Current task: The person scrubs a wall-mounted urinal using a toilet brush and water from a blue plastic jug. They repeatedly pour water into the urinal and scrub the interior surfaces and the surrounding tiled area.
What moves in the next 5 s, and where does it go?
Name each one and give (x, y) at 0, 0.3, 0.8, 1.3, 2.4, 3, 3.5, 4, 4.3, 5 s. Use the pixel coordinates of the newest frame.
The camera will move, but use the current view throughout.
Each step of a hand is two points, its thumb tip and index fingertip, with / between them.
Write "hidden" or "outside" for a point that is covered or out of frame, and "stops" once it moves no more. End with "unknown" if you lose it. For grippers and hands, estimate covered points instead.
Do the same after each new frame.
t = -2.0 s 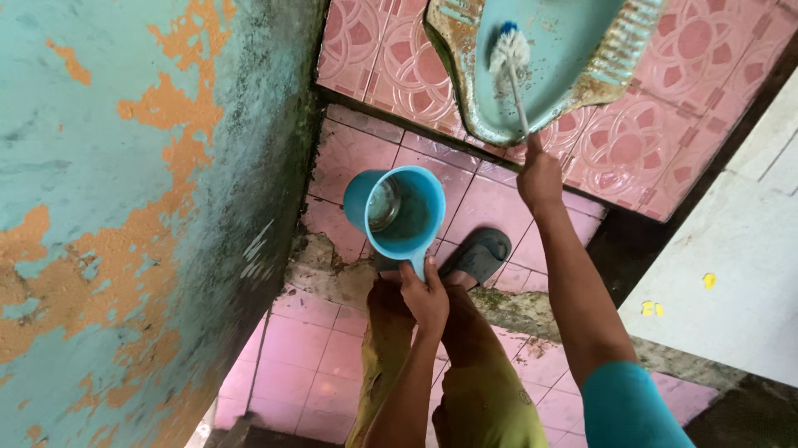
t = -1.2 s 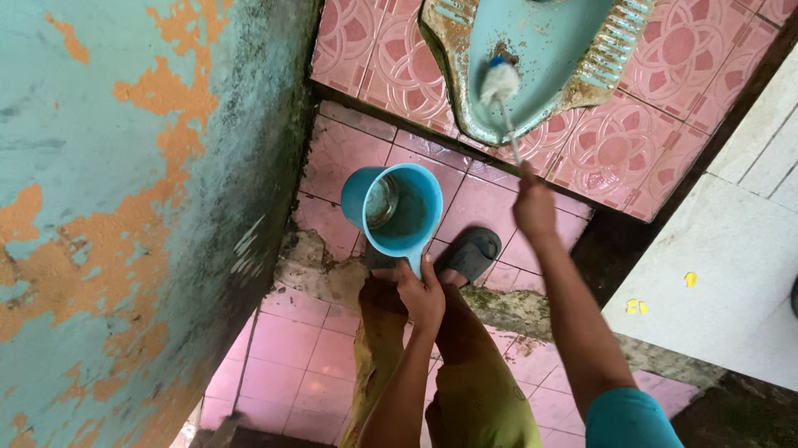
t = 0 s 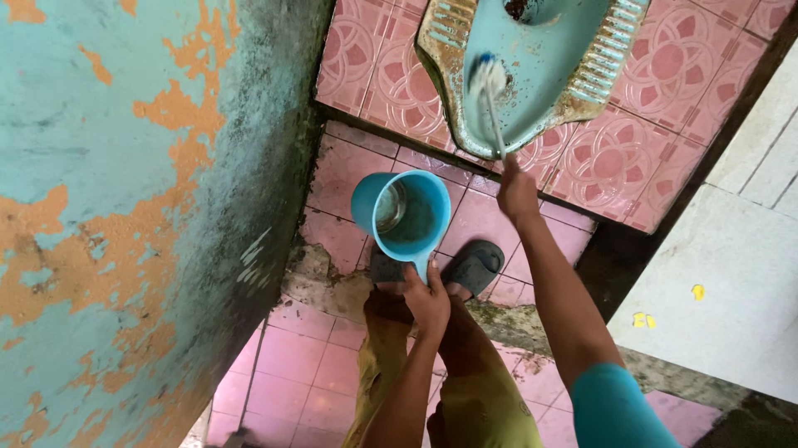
blue plastic jug: (405, 215) (407, 219) (415, 217) (410, 206) (403, 193) (398, 193) (397, 194) (397, 195) (400, 198) (418, 212)
white and blue toilet brush: (491, 108) (491, 138) (494, 133) (472, 78) (481, 73) (487, 53) outside outside (489, 29) (535, 97)
left hand: (432, 263)/(420, 255) (433, 264)/(421, 257) (439, 261)/(427, 258) (433, 254)/(424, 250) (426, 249)/(417, 242) (424, 242)/(411, 235) (422, 245)/(405, 235) (425, 245)/(406, 233) (426, 247)/(407, 235) (439, 263)/(423, 251)
right hand: (507, 172)/(508, 156) (508, 192)/(501, 181) (502, 189)/(501, 179) (486, 146)/(490, 126) (483, 146)/(493, 129) (490, 127)/(497, 107) (511, 45)/(513, 28) (535, 25)/(536, 4) (498, 107)/(503, 85) (547, 160)/(542, 149)

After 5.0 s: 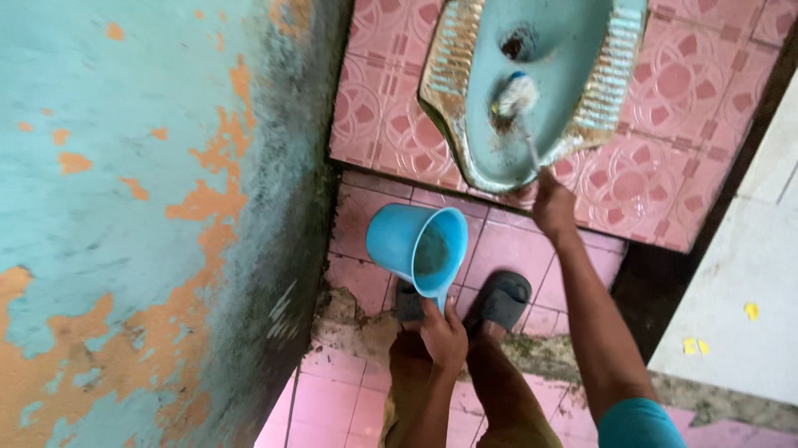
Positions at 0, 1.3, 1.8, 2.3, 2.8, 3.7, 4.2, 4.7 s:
blue plastic jug: (423, 249) (421, 274) (412, 274) (397, 281) (384, 281) (369, 283) (352, 290) (347, 288)
white and blue toilet brush: (525, 128) (497, 166) (499, 191) (460, 191) (452, 197) (438, 146) (425, 150) (420, 155)
left hand: (449, 298)/(433, 287) (458, 323)/(439, 310) (451, 320)/(440, 314) (439, 324)/(427, 316) (427, 324)/(415, 317) (414, 329)/(401, 319) (397, 334)/(385, 325) (392, 331)/(380, 321)
right hand: (545, 186)/(539, 176) (520, 214)/(517, 204) (528, 242)/(518, 232) (493, 243)/(489, 223) (489, 261)/(482, 238) (479, 211)/(470, 184) (466, 218)/(455, 186) (457, 221)/(448, 191)

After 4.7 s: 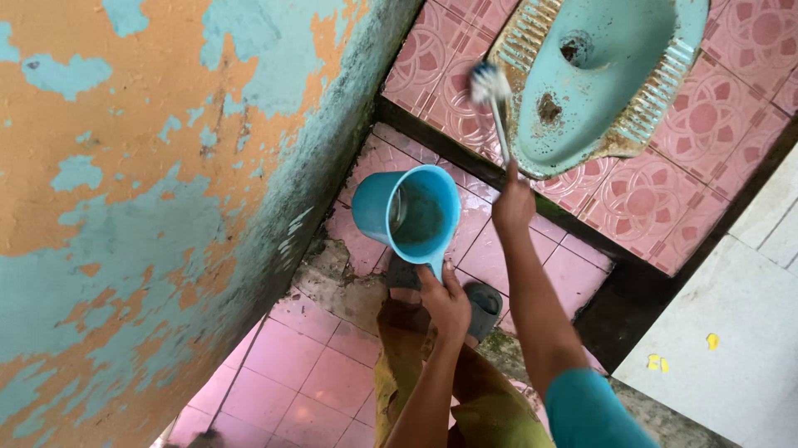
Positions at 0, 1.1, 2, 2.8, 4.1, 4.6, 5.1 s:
blue plastic jug: (410, 213) (405, 210) (426, 274) (444, 284) (442, 271) stops
white and blue toilet brush: (496, 116) (503, 145) (524, 198) (539, 212) (525, 197) (520, 177) (506, 175)
left hand: (446, 262)/(432, 254) (450, 257)/(436, 252) (463, 319)/(450, 309) (477, 332)/(469, 325) (478, 317)/(468, 310) (480, 312)/(471, 307) (479, 310)/(468, 304)
right hand: (510, 188)/(512, 157) (514, 212)/(518, 184) (563, 250)/(555, 225) (578, 257)/(569, 235) (569, 246)/(558, 222) (556, 234)/(550, 211) (539, 230)/(534, 206)

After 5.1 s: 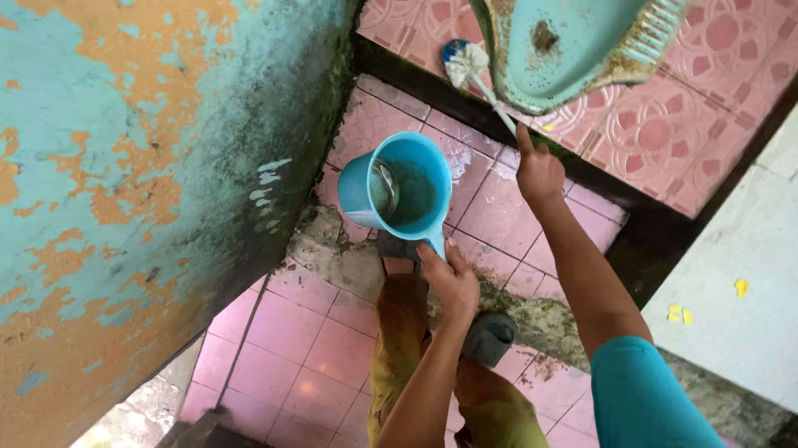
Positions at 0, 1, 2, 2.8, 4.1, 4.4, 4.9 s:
blue plastic jug: (400, 188) (391, 193) (377, 190) (387, 181) (402, 170) (415, 164) (419, 161)
white and blue toilet brush: (486, 92) (494, 67) (500, 100) (541, 169) (564, 138) (536, 155) (542, 151)
left hand: (450, 239)/(437, 235) (442, 241)/(427, 233) (432, 238)/(414, 229) (439, 232)/(423, 225) (450, 224)/(435, 217) (461, 222)/(443, 212) (464, 220)/(446, 210)
right hand: (530, 158)/(521, 127) (523, 138)/(522, 103) (532, 166)/(530, 136) (503, 227)/(505, 213) (534, 168)/(528, 155) (505, 193)/(494, 178) (511, 187)/(497, 178)

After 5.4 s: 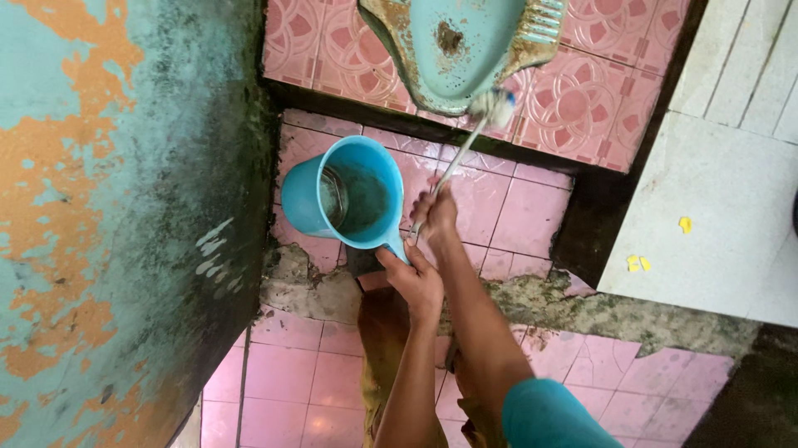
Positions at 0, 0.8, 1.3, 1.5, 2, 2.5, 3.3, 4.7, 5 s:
blue plastic jug: (348, 193) (348, 195) (356, 196) (363, 188) (360, 191) (359, 193) (359, 190) (439, 139) (441, 136)
white and blue toilet brush: (470, 141) (527, 104) (529, 106) (472, 144) (496, 119) (533, 108) (481, 135) (583, 67) (579, 56)
left hand: (407, 241)/(389, 236) (408, 242)/(392, 238) (412, 245)/(389, 236) (419, 240)/(394, 231) (419, 240)/(401, 235) (419, 240)/(398, 233) (421, 234)/(394, 226) (480, 204)/(451, 190) (480, 202)/(455, 190)
right hand: (449, 179)/(433, 182) (511, 135)/(494, 137) (510, 140)/(496, 145) (460, 187)/(445, 195) (484, 155)/(463, 164) (520, 141)/(513, 149) (473, 177)/(456, 189) (569, 132)/(568, 114) (572, 112)/(564, 113)

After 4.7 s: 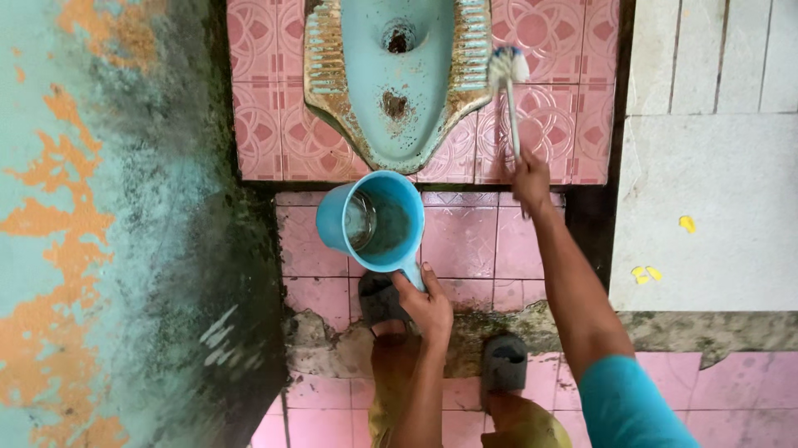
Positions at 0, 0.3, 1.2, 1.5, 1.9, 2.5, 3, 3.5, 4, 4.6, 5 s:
blue plastic jug: (375, 221) (378, 217) (382, 202) (378, 202) (378, 201) (377, 199) (378, 240) (399, 172) (420, 148) (396, 102) (354, 96)
white and blue toilet brush: (511, 102) (507, 92) (501, 42) (504, 104) (504, 92) (498, 85) (513, 76) outside (474, 7) outside outside
left hand: (425, 267)/(400, 259) (426, 264)/(405, 258) (425, 251)/(409, 253) (420, 249)/(403, 246) (421, 247)/(405, 246) (419, 246)/(405, 243) (412, 293)/(395, 281) (426, 235)/(410, 223) (453, 210)/(440, 197) (425, 159)/(412, 152) (391, 143)/(380, 141)
right hand: (518, 162)/(514, 144) (519, 140)/(512, 143) (512, 86)/(505, 78) (518, 156)/(507, 151) (515, 149)/(510, 141) (508, 141)/(503, 132) (519, 118)/(516, 118) (523, 49)/(520, 43) (491, 63)/(500, 52) outside outside

